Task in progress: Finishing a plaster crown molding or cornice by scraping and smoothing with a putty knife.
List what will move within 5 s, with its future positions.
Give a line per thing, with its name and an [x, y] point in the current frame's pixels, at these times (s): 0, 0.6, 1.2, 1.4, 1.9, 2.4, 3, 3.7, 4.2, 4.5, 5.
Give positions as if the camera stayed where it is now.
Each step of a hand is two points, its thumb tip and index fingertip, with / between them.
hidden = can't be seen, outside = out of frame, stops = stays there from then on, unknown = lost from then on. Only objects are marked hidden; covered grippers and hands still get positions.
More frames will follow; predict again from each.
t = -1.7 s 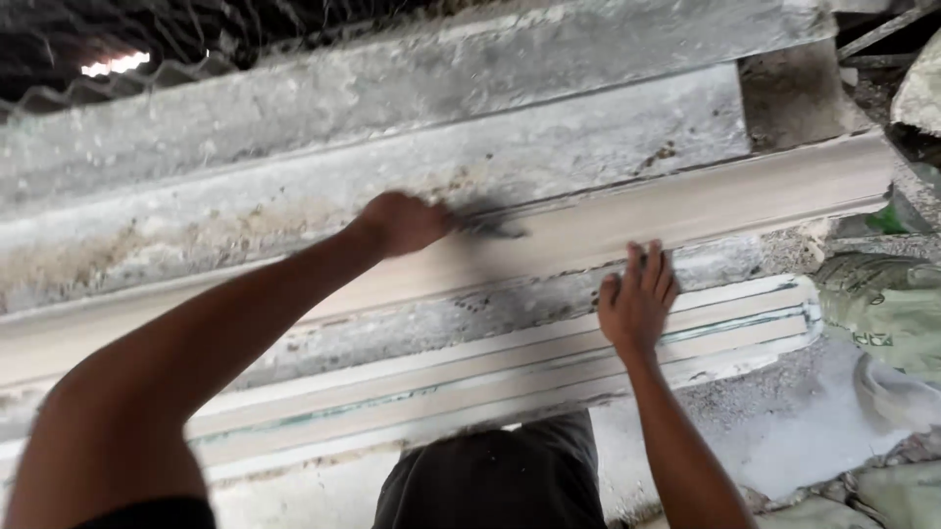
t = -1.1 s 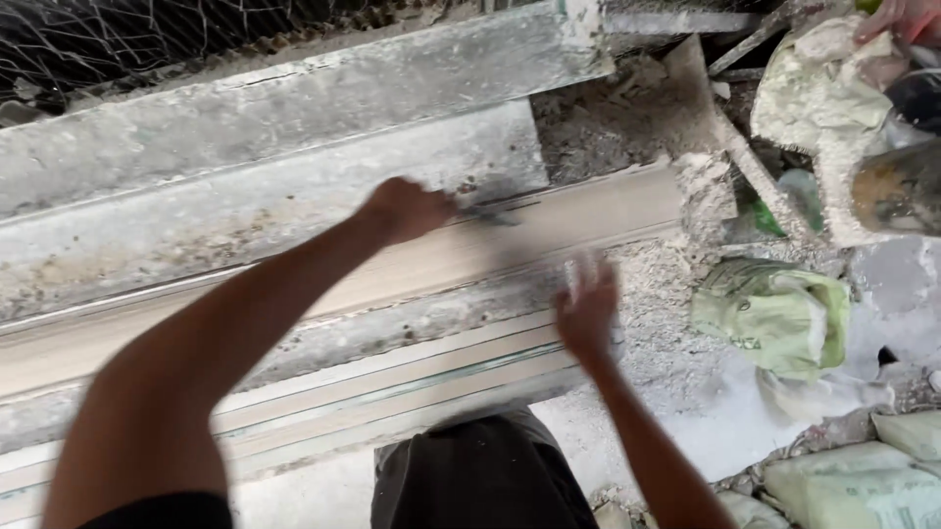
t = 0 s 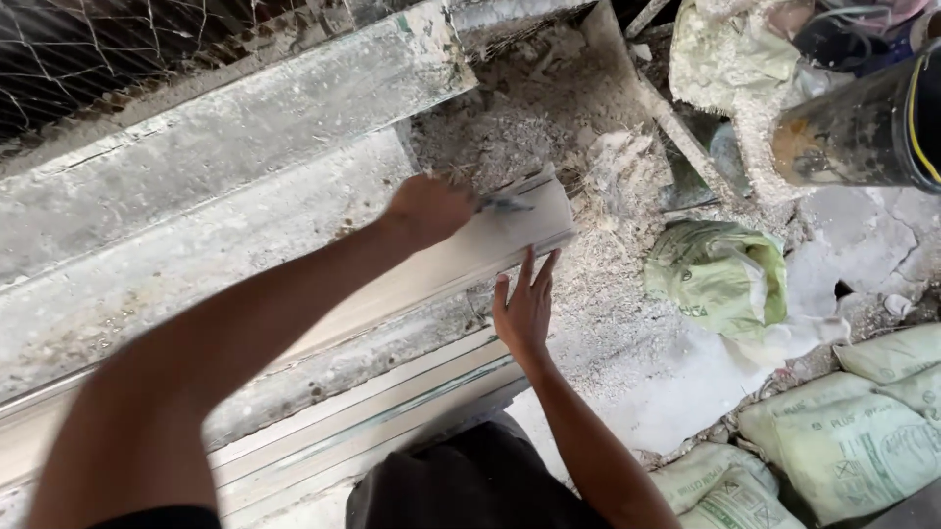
putty knife with purple and yellow handle: [493, 203] [478, 242] [436, 361] [482, 359] [627, 256] [604, 222] [642, 223] [613, 195] [616, 195] [603, 223] [633, 281]
left hand: [454, 212]/[459, 201] [463, 275]/[458, 244] [428, 435]/[427, 394] [448, 417]/[458, 397] [447, 238]/[418, 209] [455, 248]/[424, 223] [460, 246]/[431, 220] [463, 251]/[434, 228] [464, 252]/[433, 229] [468, 254]/[436, 230] [478, 278]/[452, 264]
right hand: [503, 275]/[534, 244] [501, 279]/[529, 249] [436, 399]/[433, 369] [491, 397]/[489, 367] [639, 276]/[631, 261] [619, 240]/[610, 230] [663, 238]/[652, 230] [638, 210]/[626, 208] [655, 190]/[637, 185] [608, 236]/[599, 252] [627, 297]/[628, 311]

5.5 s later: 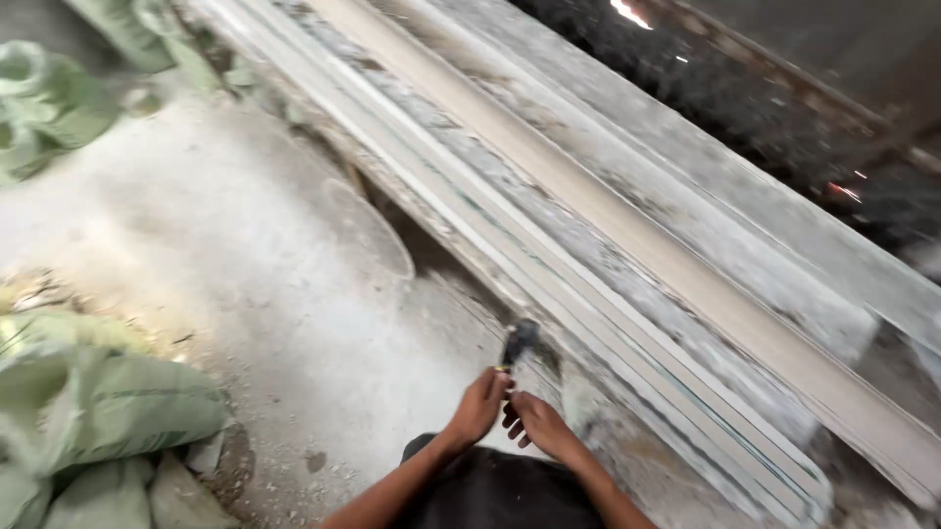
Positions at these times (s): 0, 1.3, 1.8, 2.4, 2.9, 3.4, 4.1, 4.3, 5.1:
putty knife with purple and yellow handle: [512, 357] outside outside outside outside outside outside outside outside
left hand: [510, 381]/[508, 390] outside outside outside outside outside outside outside outside
right hand: [517, 394]/[505, 409] outside outside outside outside outside outside outside outside

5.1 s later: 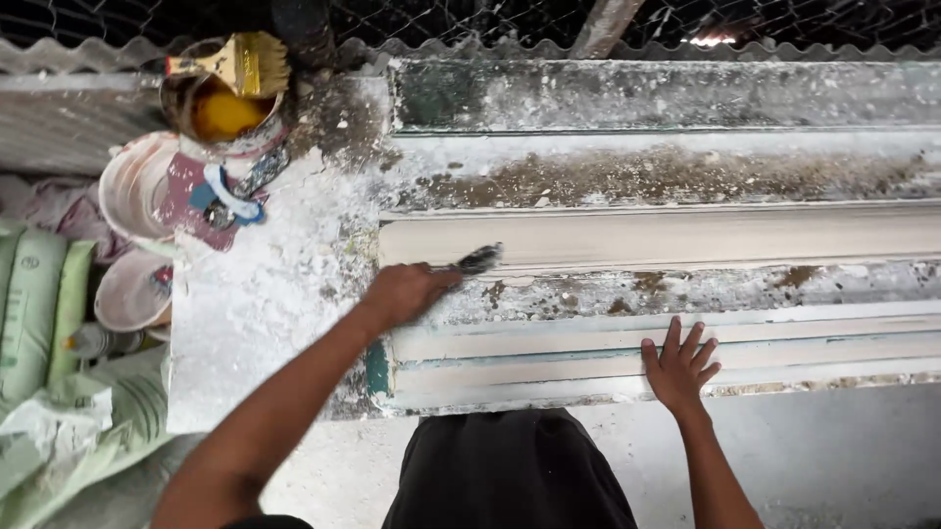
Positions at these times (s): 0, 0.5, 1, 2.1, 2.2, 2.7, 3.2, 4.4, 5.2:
putty knife with purple and yellow handle: [468, 264] [520, 268] [568, 271] [620, 264] [596, 261] [617, 264] [676, 264] [758, 265] [821, 283]
left hand: [447, 291]/[459, 281] [492, 294]/[506, 284] [538, 292]/[558, 283] [594, 285]/[607, 276] [572, 287]/[584, 275] [590, 308]/[605, 274] [648, 291]/[668, 273] [724, 296]/[751, 276] [792, 310]/[788, 296]
right hand: [645, 342]/[676, 319] [640, 348]/[675, 326] [638, 352]/[673, 330] [654, 359]/[680, 331] [685, 363]/[708, 336] [788, 312]/[807, 292] [795, 315]/[815, 298] [844, 334]/[861, 315] [937, 345]/outside

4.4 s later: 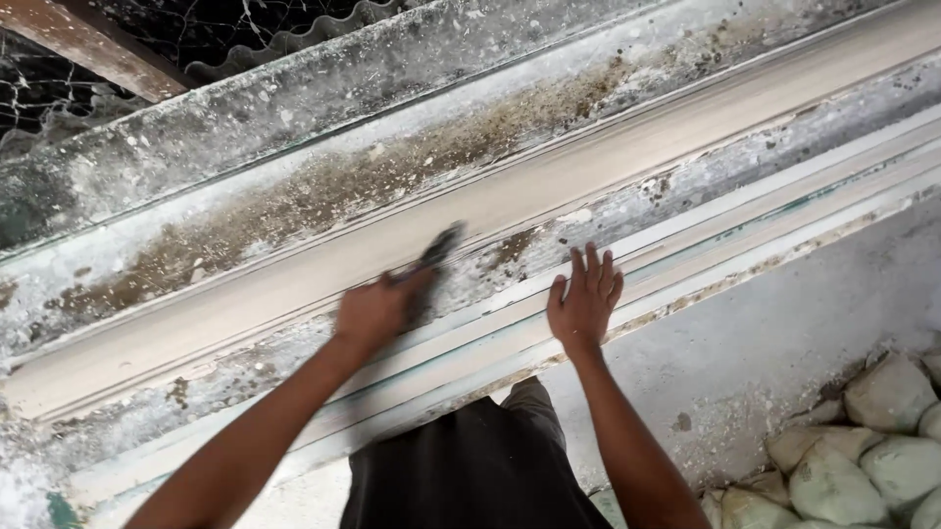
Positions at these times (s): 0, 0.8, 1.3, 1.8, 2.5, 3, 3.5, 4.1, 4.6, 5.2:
putty knife with purple and yellow handle: [434, 254] [528, 233] [586, 208] [622, 189] [665, 191] [701, 184] [758, 155] [768, 154] [801, 151] [836, 134]
left hand: [408, 303]/[432, 268] [504, 275]/[506, 258] [567, 245]/[587, 221] [612, 215]/[618, 206] [644, 225]/[659, 204] [679, 215]/[696, 196] [730, 181]/[749, 161] [751, 188]/[762, 171] [782, 184]/[792, 164] [816, 164]/[829, 144]
right hand: [561, 277]/[576, 249] [671, 239]/[681, 210] [669, 241]/[674, 216] [670, 240]/[678, 216] [708, 257]/[724, 214] [833, 181]/[842, 155] [832, 182]/[846, 156] [852, 187]/[863, 151] outside outside

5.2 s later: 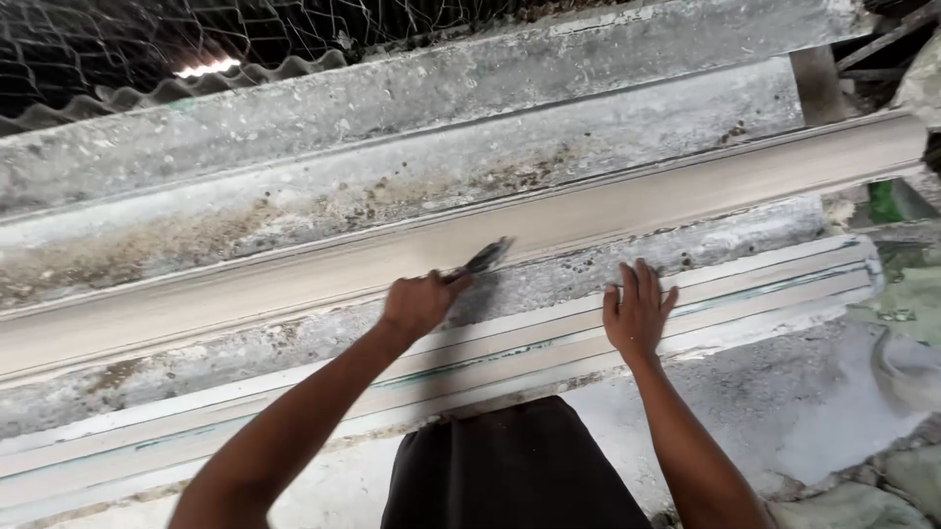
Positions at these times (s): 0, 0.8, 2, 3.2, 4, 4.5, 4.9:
putty knife with purple and yellow handle: [476, 263] [515, 253] [597, 237] [682, 220] [730, 202] [759, 199] [764, 194]
left hand: [447, 290]/[471, 271] [490, 283]/[510, 264] [567, 269]/[586, 252] [662, 246]/[678, 227] [709, 230]/[722, 216] [741, 224]/[748, 215] [745, 222]/[755, 208]
right hand: [613, 289]/[624, 267] [617, 287]/[629, 266] [616, 289]/[631, 268] [861, 207]/[882, 191] [871, 158]/[857, 161] [845, 199]/[871, 181] [843, 214]/[871, 185]

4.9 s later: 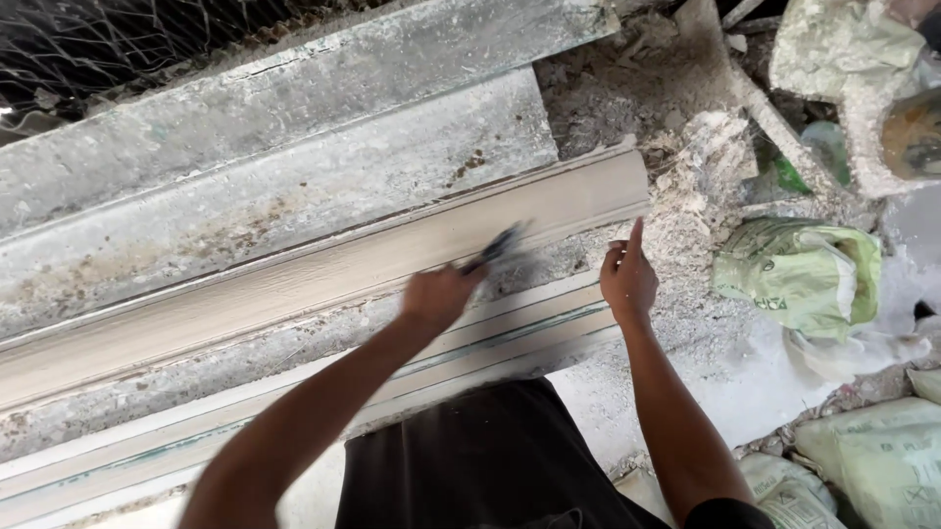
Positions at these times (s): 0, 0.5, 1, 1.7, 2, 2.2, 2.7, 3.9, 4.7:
putty knife with purple and yellow handle: [493, 250] [554, 228] [608, 216] [597, 220] [582, 220] [446, 288] [441, 366] outside outside
left hand: [466, 286]/[487, 265] [525, 266]/[542, 247] [576, 248]/[584, 235] [575, 256]/[584, 239] [544, 247]/[576, 212] [432, 327]/[429, 307] [429, 403]/[418, 378] outside outside
right hand: [618, 250]/[643, 216] [611, 251]/[639, 218] [608, 257]/[638, 224] [603, 257]/[629, 225] [597, 251]/[620, 216] [602, 248]/[625, 212] [641, 266]/[644, 243] outside outside

